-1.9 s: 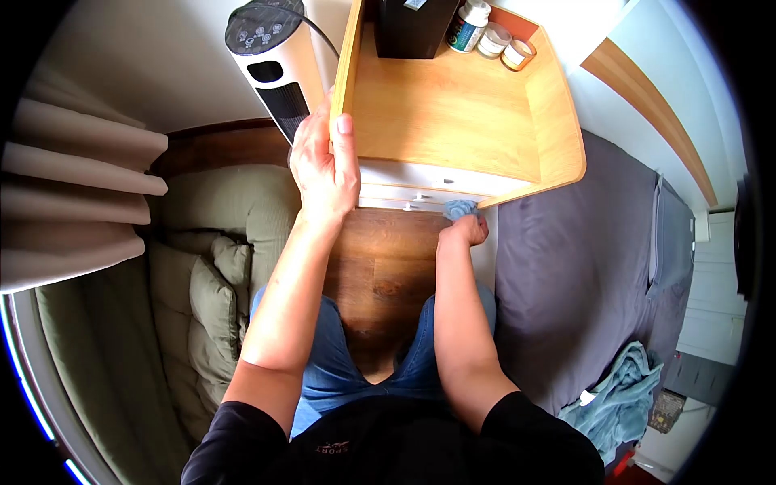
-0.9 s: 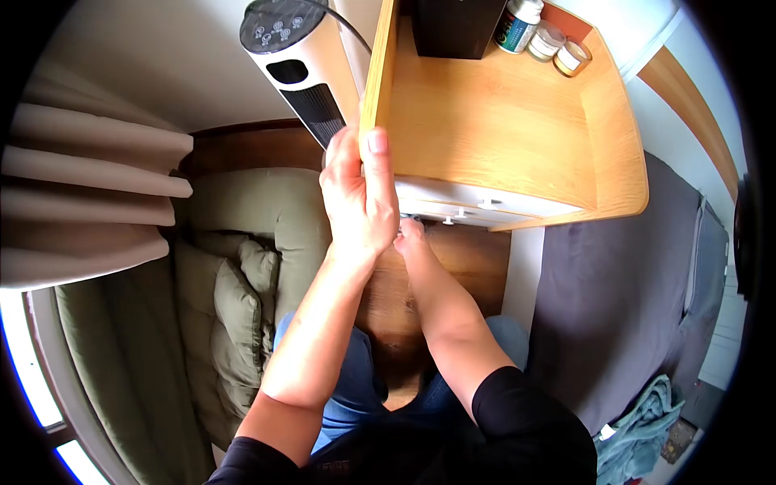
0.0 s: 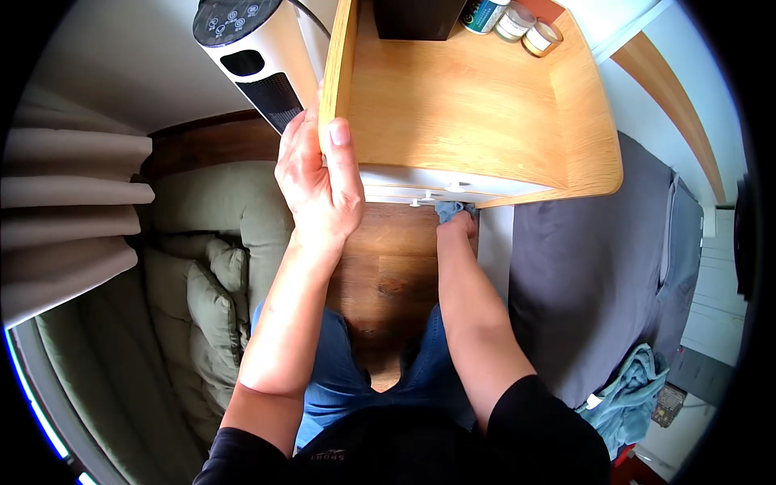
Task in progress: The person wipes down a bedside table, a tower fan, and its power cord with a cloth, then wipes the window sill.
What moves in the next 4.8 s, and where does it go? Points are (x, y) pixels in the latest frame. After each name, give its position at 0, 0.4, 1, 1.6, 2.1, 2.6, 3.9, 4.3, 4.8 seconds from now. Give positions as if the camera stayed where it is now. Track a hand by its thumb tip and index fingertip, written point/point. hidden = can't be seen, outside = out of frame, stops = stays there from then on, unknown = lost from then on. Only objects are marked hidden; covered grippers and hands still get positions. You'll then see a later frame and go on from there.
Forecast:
light blue cloth: (453, 210) (434, 212) (434, 211) (520, 210) (448, 195) (392, 240) (193, 42) (211, 33) (246, 20)
black power cord: (310, 15) (310, 15) (310, 15) (310, 15) (310, 15) (310, 15) (334, 87) (338, 87) (342, 96)
left hand: (334, 118)/(338, 117) (333, 120)/(341, 121) (330, 117)/(332, 100) (355, 124)/(318, 80) (376, 261)/(328, 154) (172, 144)/(183, 113) (259, 67)/(200, 50) (272, 47)/(225, 46) (284, 50)/(216, 40)
right hand: (465, 209)/(466, 203) (434, 197)/(431, 193) (439, 194)/(439, 192) (536, 206)/(536, 201) (484, 207)/(491, 158) (443, 211)/(414, 151) (185, 49)/(179, 28) (192, 37)/(184, 17) (201, 7)/outside

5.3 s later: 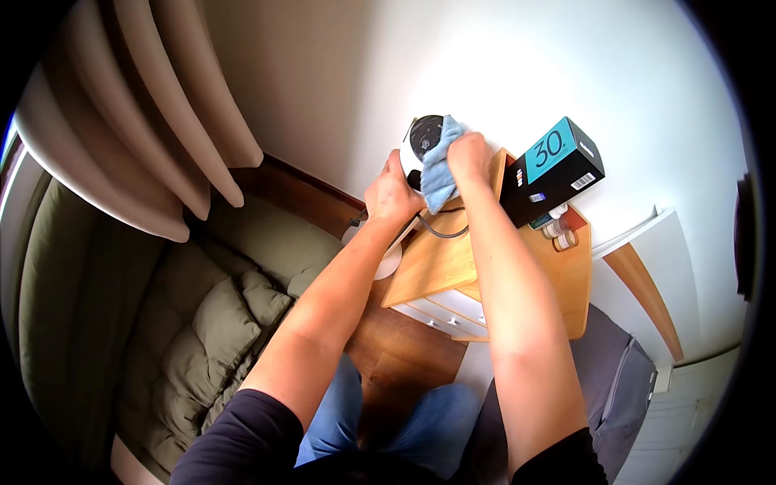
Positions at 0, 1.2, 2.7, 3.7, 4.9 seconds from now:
light blue cloth: (440, 167) (368, 256) (353, 304) (365, 265) (368, 311)
black power cord: (441, 235) (461, 243) (416, 282) (431, 349) (398, 397)
left hand: (427, 190)/(399, 153) (363, 221)/(386, 224) (367, 284)/(357, 259) (371, 248)/(375, 249) (373, 321)/(379, 309)
right hand: (462, 132)/(468, 138) (407, 252)/(403, 232) (382, 307)/(381, 300) (514, 442)/(520, 434) (480, 409)/(484, 408)

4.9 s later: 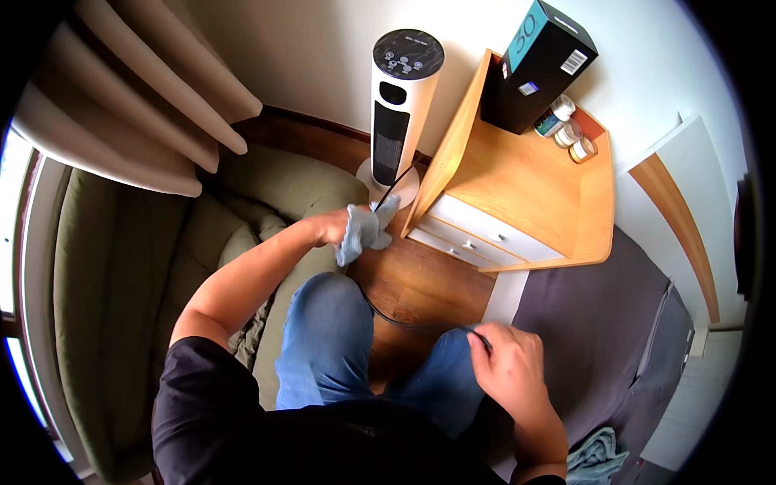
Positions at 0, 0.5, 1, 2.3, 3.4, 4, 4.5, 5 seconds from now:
light blue cloth: (364, 230) (351, 229) (347, 270) (363, 186) (386, 145) (373, 131) (373, 132) (370, 121)
black power cord: (386, 318) (411, 256) (383, 227) (387, 138) (327, 26) (358, 51) (361, 66) (355, 66)
left hand: (368, 240)/(377, 228) (362, 209)/(364, 191) (345, 243)/(344, 232) (380, 163)/(336, 138) (388, 123)/(387, 127) (373, 98)/(367, 95) (365, 97)/(371, 96) (354, 89)/(361, 87)
right hand: (475, 335)/(480, 334) (447, 285)/(437, 280) (390, 247)/(384, 239) (408, 161)/(407, 166) outside (435, 93)/(437, 93) (382, 85)/(399, 90) (374, 68)/(392, 75)

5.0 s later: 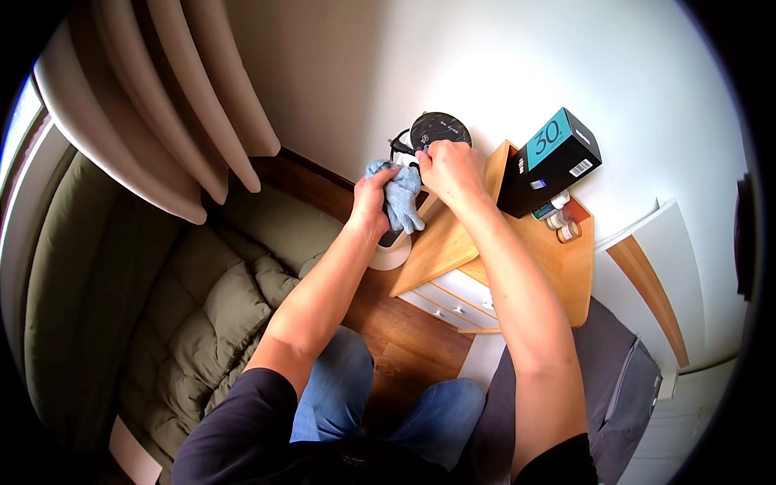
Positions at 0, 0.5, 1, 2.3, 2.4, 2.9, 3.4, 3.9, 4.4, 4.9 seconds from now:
light blue cloth: (401, 194) (396, 184) (394, 189) (411, 238) (404, 237) (397, 238) (389, 225) (391, 204) (408, 187) (357, 250)
black power cord: (400, 141) (396, 141) (408, 144) (398, 176) (399, 177) (394, 180) (386, 177) (401, 191) (420, 207) (400, 248)
left hand: (394, 161)/(398, 160) (396, 153)/(395, 153) (394, 150)/(399, 155) (398, 197)/(392, 198) (399, 199)/(387, 201) (402, 207)/(384, 210) (389, 193)/(383, 180) (403, 177)/(398, 165) (421, 175)/(418, 156) (359, 221)/(352, 216)
right hand: (422, 150)/(434, 159) (407, 145)/(417, 143) (414, 171)/(412, 171) (416, 213)/(418, 211) (415, 212)/(414, 209) (406, 206)/(406, 204) (403, 201)/(403, 199) (411, 205)/(407, 194) (416, 216)/(442, 203) (382, 280)/(396, 267)

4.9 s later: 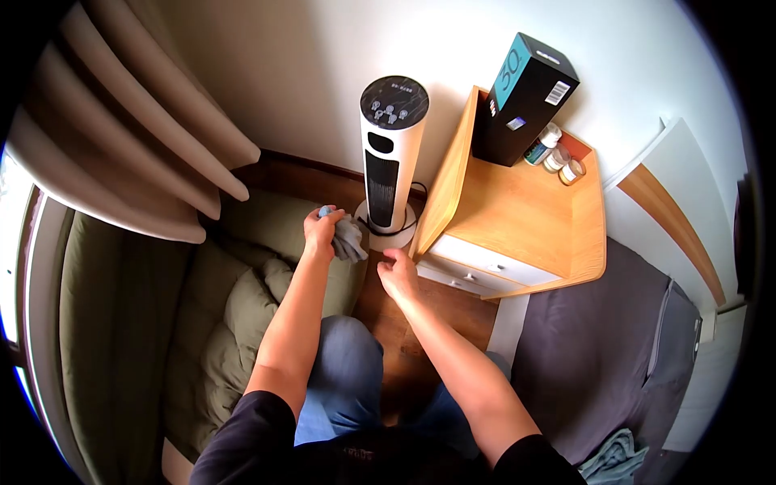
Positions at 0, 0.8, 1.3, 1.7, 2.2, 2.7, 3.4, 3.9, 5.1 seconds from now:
light blue cloth: (347, 234) (366, 275) (371, 263) (367, 253) (381, 267) (379, 267) (385, 260) (400, 209) (378, 244)
white and black tower fan: (388, 160) (388, 160) (388, 160) (388, 160) (398, 159) (369, 157) (349, 152) (344, 154) (366, 156)
left hand: (341, 206)/(335, 201) (368, 257)/(358, 241) (368, 252)/(363, 238) (392, 181)/(342, 127) (425, 123)/(370, 75) (392, 112)/(339, 69) (355, 106)/(309, 76) (351, 109)/(313, 84) (382, 120)/(343, 74)
right hand: (381, 260)/(394, 243) (361, 270)/(361, 265) (372, 255)/(371, 248) (374, 256)/(375, 245) (385, 269)/(388, 257) (383, 268)/(386, 257) (381, 261)/(391, 254) (380, 225)/(386, 212) (374, 253)/(372, 249)

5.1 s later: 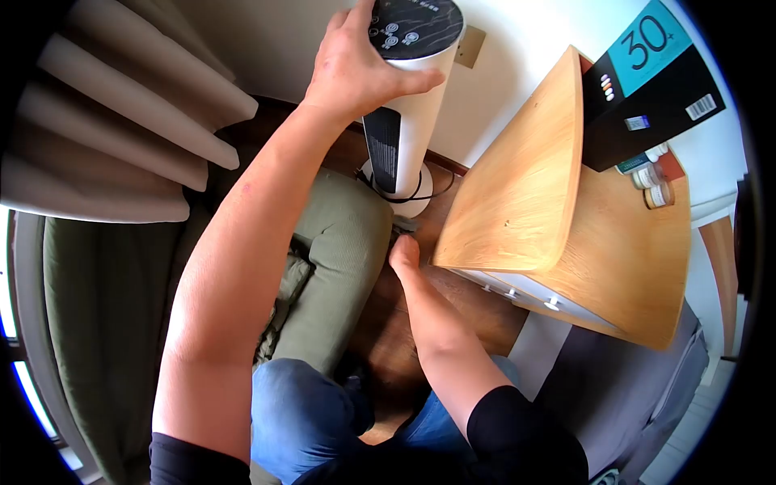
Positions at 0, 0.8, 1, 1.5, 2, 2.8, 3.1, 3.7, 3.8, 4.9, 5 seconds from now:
light blue cloth: (403, 226) (397, 241) (388, 225) (375, 254) (401, 384) hidden hidden hidden hidden hidden hidden
white and black tower fan: (400, 121) (447, 132) (432, 142) stops
left hand: (433, 69)/outside (508, 99)/(402, 9) (493, 125)/(378, 17) (347, 247)/(367, 252) (399, 396)/(391, 380) unknown
right hand: (396, 236)/(395, 231) (389, 235)/(399, 221) (396, 224)/(403, 210) (381, 254)/(384, 239) (411, 404)/(412, 396) unknown

